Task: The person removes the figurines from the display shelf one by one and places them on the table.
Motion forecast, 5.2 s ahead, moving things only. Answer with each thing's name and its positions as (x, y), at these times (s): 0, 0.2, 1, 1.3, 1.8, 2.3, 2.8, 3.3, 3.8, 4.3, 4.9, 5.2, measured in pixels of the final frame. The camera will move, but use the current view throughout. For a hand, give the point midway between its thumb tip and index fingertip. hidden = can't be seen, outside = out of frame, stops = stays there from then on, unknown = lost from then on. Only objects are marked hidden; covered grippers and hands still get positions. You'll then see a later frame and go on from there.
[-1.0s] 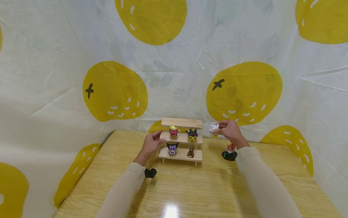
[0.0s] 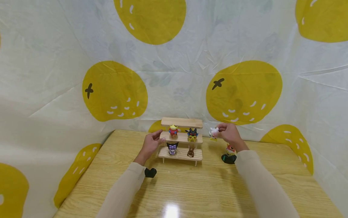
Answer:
white and yellow figurine: (214, 133) (214, 134) (213, 137) (214, 138) (214, 142) (214, 144) (212, 145) stops
right hand: (217, 132) (217, 133) (218, 137) (218, 138) (218, 141) (218, 143) (217, 144) (216, 145) (218, 145) (218, 143) stops

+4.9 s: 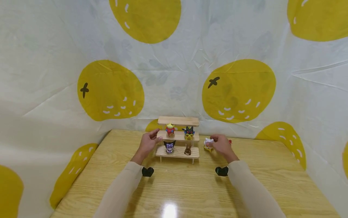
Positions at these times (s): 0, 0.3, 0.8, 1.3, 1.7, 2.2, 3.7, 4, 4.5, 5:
black and yellow pointy-eared figurine: (189, 133) (189, 133) (189, 133) (189, 133) (189, 133) (189, 132) (199, 135) (203, 137) (211, 140) (217, 142)
right hand: (212, 141) (212, 141) (212, 137) (204, 135) (196, 133) (190, 132) (201, 136) (205, 138) (213, 141) (219, 143)

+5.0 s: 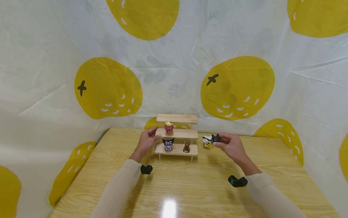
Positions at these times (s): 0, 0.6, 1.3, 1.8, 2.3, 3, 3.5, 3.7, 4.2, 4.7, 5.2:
black and yellow pointy-eared figurine: (215, 140) (220, 144) (226, 147) (228, 148) (228, 150) (229, 152) (229, 153) stops
right hand: (218, 140) (223, 144) (228, 148) (230, 149) (232, 151) (233, 153) (233, 154) (233, 154) (232, 154) (231, 156) (230, 157)

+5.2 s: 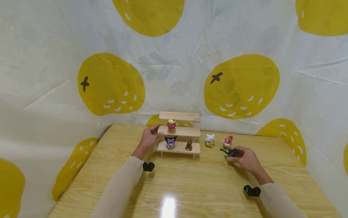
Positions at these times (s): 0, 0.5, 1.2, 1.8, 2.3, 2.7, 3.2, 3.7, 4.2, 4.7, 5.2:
green alien figurine in red outfit: (171, 125) (171, 125) (171, 125) (171, 125) (171, 125) (171, 124) (171, 124) (177, 122) (187, 121) (195, 124) (201, 127)
right hand: (232, 156) (238, 144) (214, 131) (189, 126) (177, 122) (173, 122) (173, 123) (179, 121) (189, 119) (198, 121) (204, 125)

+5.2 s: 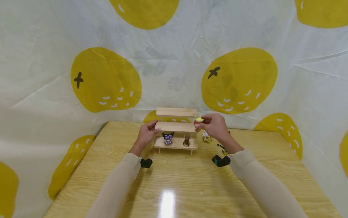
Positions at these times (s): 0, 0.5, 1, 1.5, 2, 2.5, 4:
green alien figurine in red outfit: (198, 124) (203, 128) (207, 131) (208, 133) (209, 136) (210, 138) (208, 142)
right hand: (202, 121) (206, 125) (210, 129) (211, 131) (213, 134) (213, 136) (212, 141)

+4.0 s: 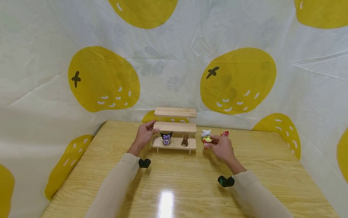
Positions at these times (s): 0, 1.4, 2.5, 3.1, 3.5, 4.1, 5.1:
right hand: (211, 141) (211, 144) (211, 144) (210, 145) (210, 145) (212, 139) (191, 140)

